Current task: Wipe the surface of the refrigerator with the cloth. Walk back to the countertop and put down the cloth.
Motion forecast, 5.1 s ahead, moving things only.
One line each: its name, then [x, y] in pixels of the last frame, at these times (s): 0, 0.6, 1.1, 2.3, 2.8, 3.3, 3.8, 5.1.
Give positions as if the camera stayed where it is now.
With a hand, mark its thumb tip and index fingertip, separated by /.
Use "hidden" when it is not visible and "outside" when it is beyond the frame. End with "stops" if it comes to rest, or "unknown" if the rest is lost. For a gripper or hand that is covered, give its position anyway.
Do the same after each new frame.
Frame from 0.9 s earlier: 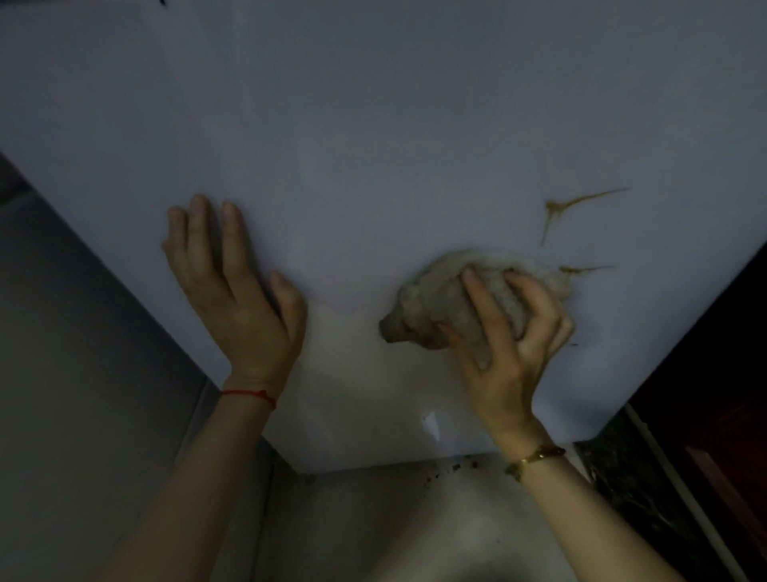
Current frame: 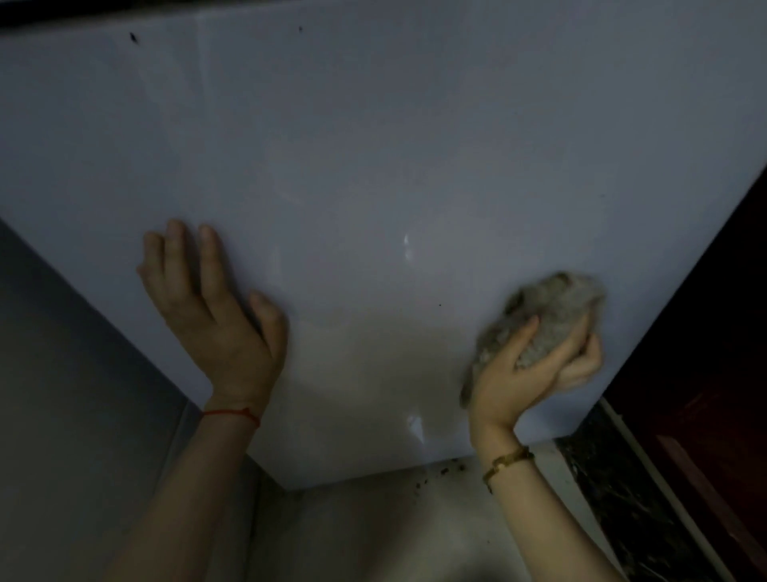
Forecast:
gray cleaning cloth: [537, 326] [550, 349] [449, 376] [456, 73] [405, 57] [520, 112] [445, 247] hidden
left hand: [242, 283]/[188, 231] [239, 285]/[185, 233] [237, 282]/[185, 234] [193, 240]/[130, 180] [177, 227]/[93, 152] [173, 226]/[98, 157] [214, 274]/[147, 220] unknown
right hand: [541, 316]/[579, 308] [552, 351]/[589, 332] [437, 380]/[428, 359] [421, 83]/[465, 2] [370, 61]/outside [493, 117]/[553, 56] [423, 249]/[450, 208] unknown

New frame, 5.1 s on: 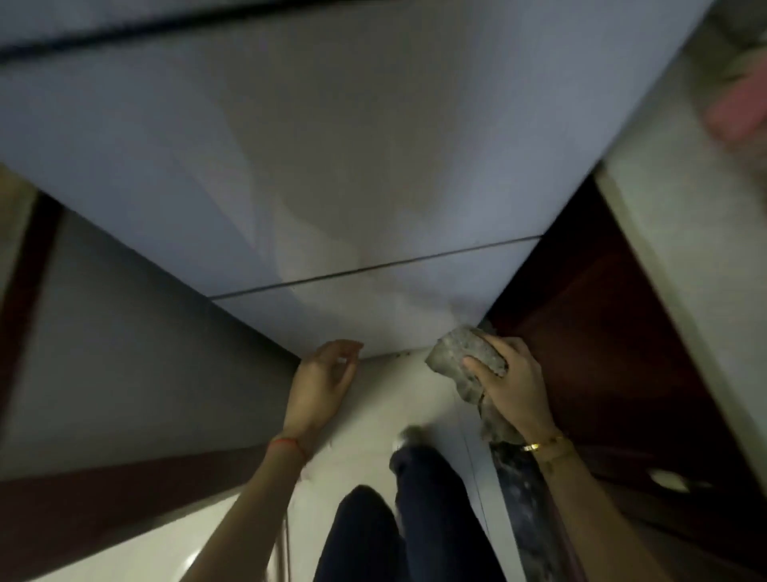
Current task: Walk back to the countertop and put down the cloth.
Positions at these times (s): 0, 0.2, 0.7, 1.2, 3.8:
gray cleaning cloth: [473, 366] [578, 446] outside outside hidden
left hand: [352, 358]/[359, 348] [377, 400]/[383, 390] [464, 400]/[445, 418] [566, 519]/[545, 513] unknown
right hand: [466, 361]/[477, 338] [569, 434]/[580, 412] outside outside unknown

